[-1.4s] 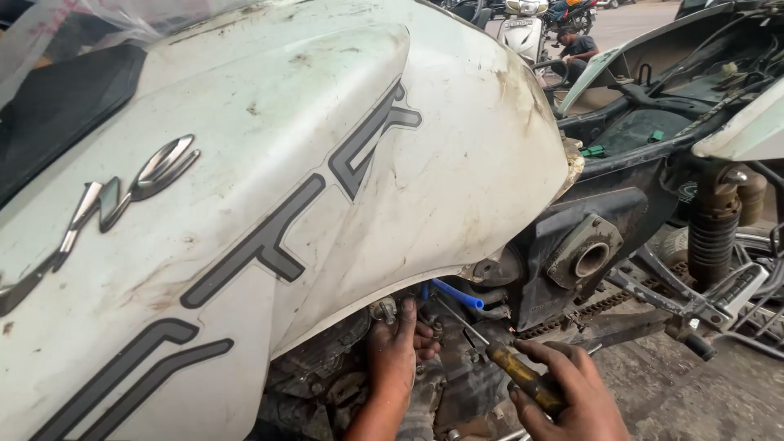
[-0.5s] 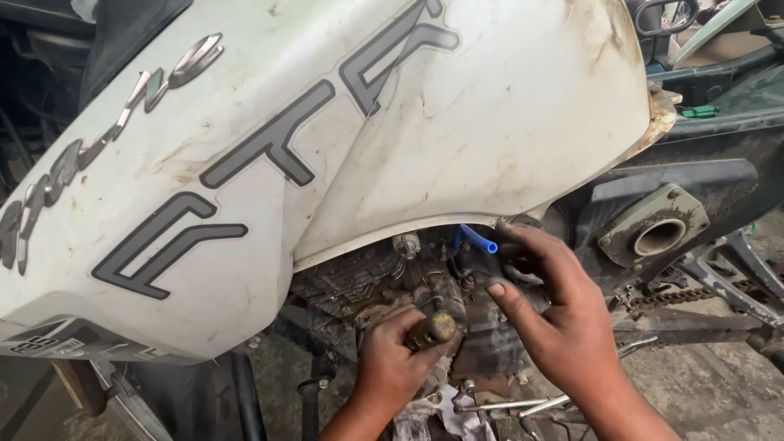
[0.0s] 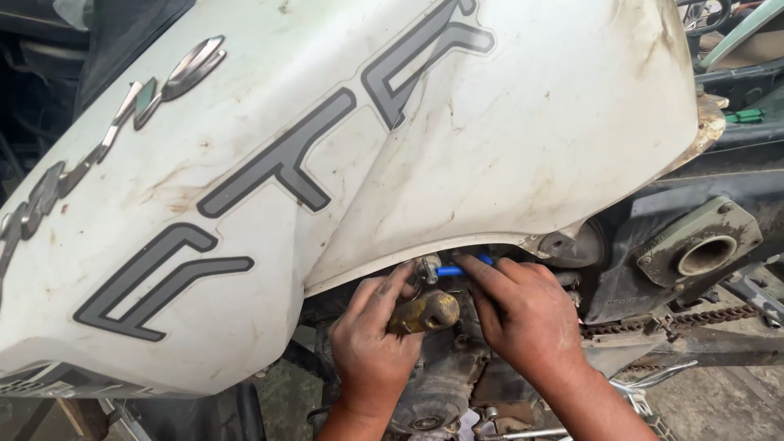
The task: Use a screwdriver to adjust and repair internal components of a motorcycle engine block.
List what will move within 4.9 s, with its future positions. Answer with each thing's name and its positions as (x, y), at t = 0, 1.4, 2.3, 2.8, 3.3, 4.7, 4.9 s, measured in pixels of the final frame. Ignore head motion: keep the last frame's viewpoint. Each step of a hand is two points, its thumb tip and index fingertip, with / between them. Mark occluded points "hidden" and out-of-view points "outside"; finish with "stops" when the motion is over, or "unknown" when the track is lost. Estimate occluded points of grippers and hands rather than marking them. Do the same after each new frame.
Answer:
yellow and black screwdriver: (409, 317) (418, 285) (442, 284) (441, 287) (449, 295) (448, 291) (441, 306)
blue fuel hose: (473, 263) (460, 242) hidden hidden hidden hidden hidden
left hand: (418, 313)/(407, 264) (439, 287)/(415, 262) (436, 274)/(419, 263) (436, 278)/(419, 269) (448, 290)/(429, 279) (446, 277)/(422, 274) (433, 313)/(421, 274)
right hand: (475, 286)/(470, 257) (470, 259)/(475, 247) (457, 248)/(461, 255) (453, 248)/(458, 247) (463, 249)/(459, 259) stops

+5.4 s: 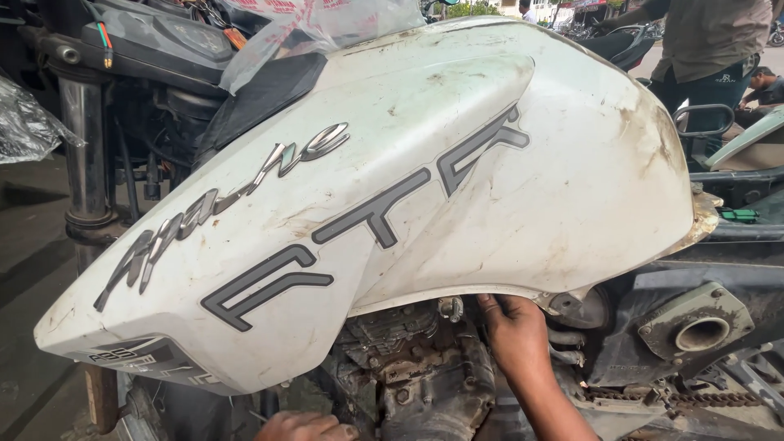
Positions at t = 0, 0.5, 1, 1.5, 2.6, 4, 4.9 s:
yellow and black screwdriver: (406, 384) (360, 424) outside outside outside outside outside
left hand: outside/(346, 429) (342, 429)/(333, 423) outside/(337, 425) (335, 437)/(334, 426) (342, 437)/(336, 425) outside/(349, 435) outside
right hand: (481, 292)/(481, 287) (479, 299)/(478, 294) (471, 294)/(471, 290) (472, 294)/(474, 290) (469, 302)/(471, 300) (480, 307)/(482, 322) (487, 302)/(477, 312)

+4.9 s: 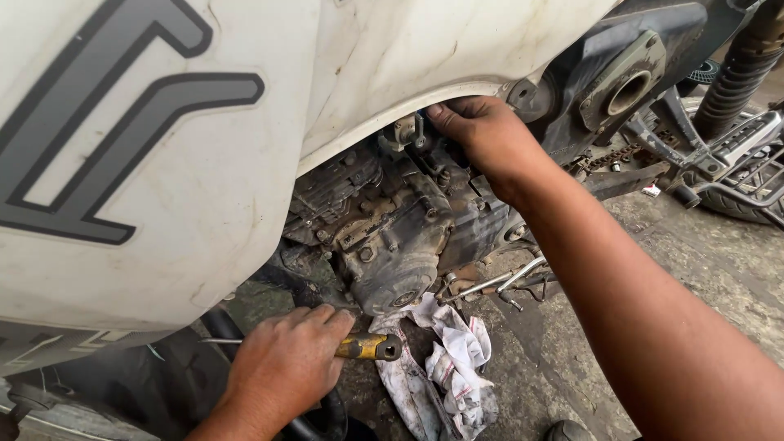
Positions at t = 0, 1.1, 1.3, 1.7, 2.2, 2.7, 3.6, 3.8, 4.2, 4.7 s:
yellow and black screwdriver: (343, 347) (369, 187) (369, 192) (370, 154) (375, 158) (384, 144) (368, 135) (363, 133) (361, 136) (367, 134)
left hand: (328, 357)/(339, 325) (405, 174)/(395, 180) (414, 182)/(405, 183) (412, 152)/(403, 159) (427, 154)/(411, 150) (440, 147)/(411, 156) (411, 137)/(390, 142) (412, 135)/(395, 144) (405, 142)/(386, 148) (408, 140)/(391, 148)
right hand: (431, 106)/(419, 125) (420, 147)/(421, 145) (417, 153)/(419, 153) (407, 124)/(404, 117) (419, 133)/(417, 131) (420, 128)/(421, 113) (415, 128)/(424, 130) (415, 130)/(418, 125) stops

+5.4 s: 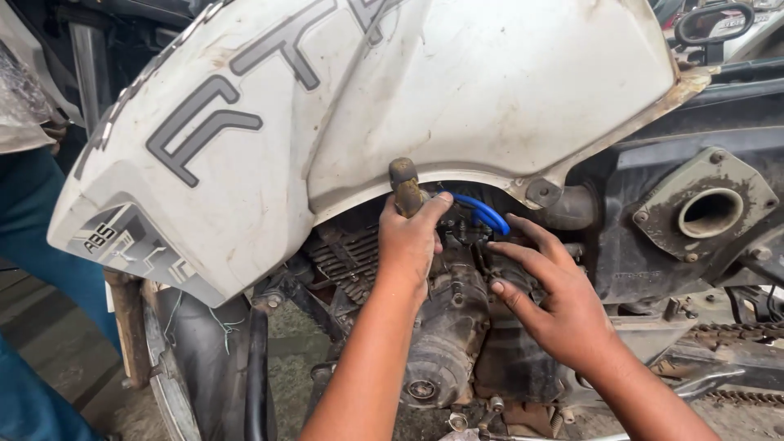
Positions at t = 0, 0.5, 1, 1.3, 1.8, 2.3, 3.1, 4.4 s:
yellow and black screwdriver: (409, 197) (422, 240) (509, 357) (520, 279) (451, 306) (462, 303) (462, 301) (486, 268)
left hand: (448, 195)/(431, 200) (454, 215)/(425, 210) (543, 358)/(509, 266) (406, 362)/(393, 320) (375, 347)/(348, 323) (380, 329)/(345, 321) (324, 256)/(324, 256) (324, 255)/(323, 260)
right hand: (495, 288)/(495, 244) (474, 315)/(468, 273) (529, 371)/(498, 336) (540, 303)/(521, 268) (452, 320)/(444, 300) (463, 315)/(459, 289) (452, 320)/(452, 283) (479, 292)/(471, 263)

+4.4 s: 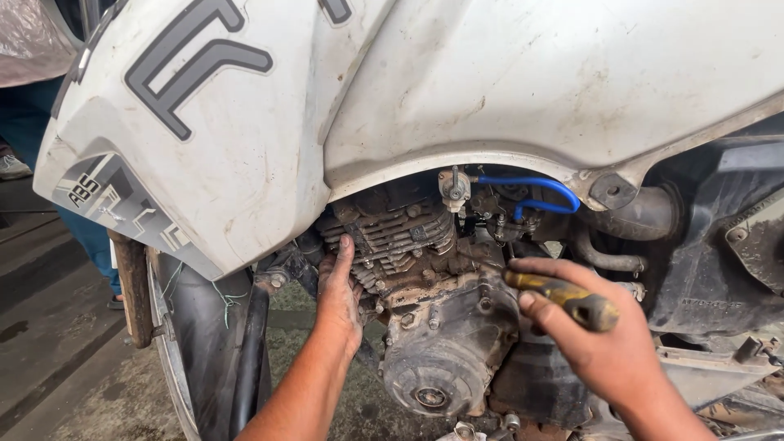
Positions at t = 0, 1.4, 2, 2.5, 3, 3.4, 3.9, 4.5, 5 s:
yellow and black screwdriver: (529, 283) (503, 300) (503, 302) (545, 293) (561, 290) (518, 298) (547, 292) (518, 299) (554, 279)
left hand: (348, 241)/(344, 246) (428, 277)/(335, 267) stops
right hand: (519, 309)/(511, 275) (512, 320)/(503, 286) (511, 326)/(498, 286) (552, 315)/(537, 275) (553, 317)/(540, 279) (527, 326)/(521, 284) (551, 315)/(536, 277) (536, 314)/(516, 288) (550, 305)/(568, 273)

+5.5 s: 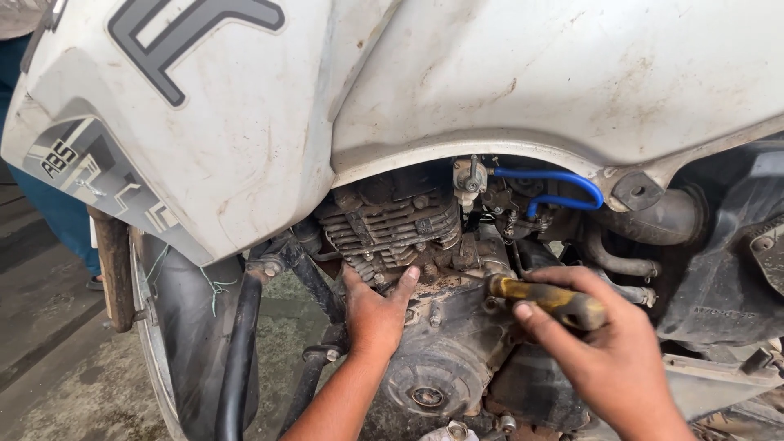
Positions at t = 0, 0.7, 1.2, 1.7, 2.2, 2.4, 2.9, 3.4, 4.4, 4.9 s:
yellow and black screwdriver: (511, 289) (512, 311) (517, 315) (504, 329) (542, 301) (521, 298) (509, 284) (497, 278) (481, 291) (455, 295)
left hand: (416, 274)/(353, 254) (393, 275)/(352, 263) (391, 278)/(361, 266) (390, 279)/(370, 265) (386, 281)/(367, 264) (388, 275)/(364, 261) (385, 271)/(364, 254) (382, 274)/(355, 257) (384, 278)/(357, 259) (370, 280)/(356, 260)
right hand: (534, 315)/(543, 289) (520, 342)/(529, 307) (520, 332)/(530, 306) (492, 347)/(507, 323) (563, 308)/(559, 297) (541, 311)/(542, 293) (522, 295)/(527, 279) (505, 296)/(505, 280) (488, 312)/(491, 285) (465, 310)/(475, 288)

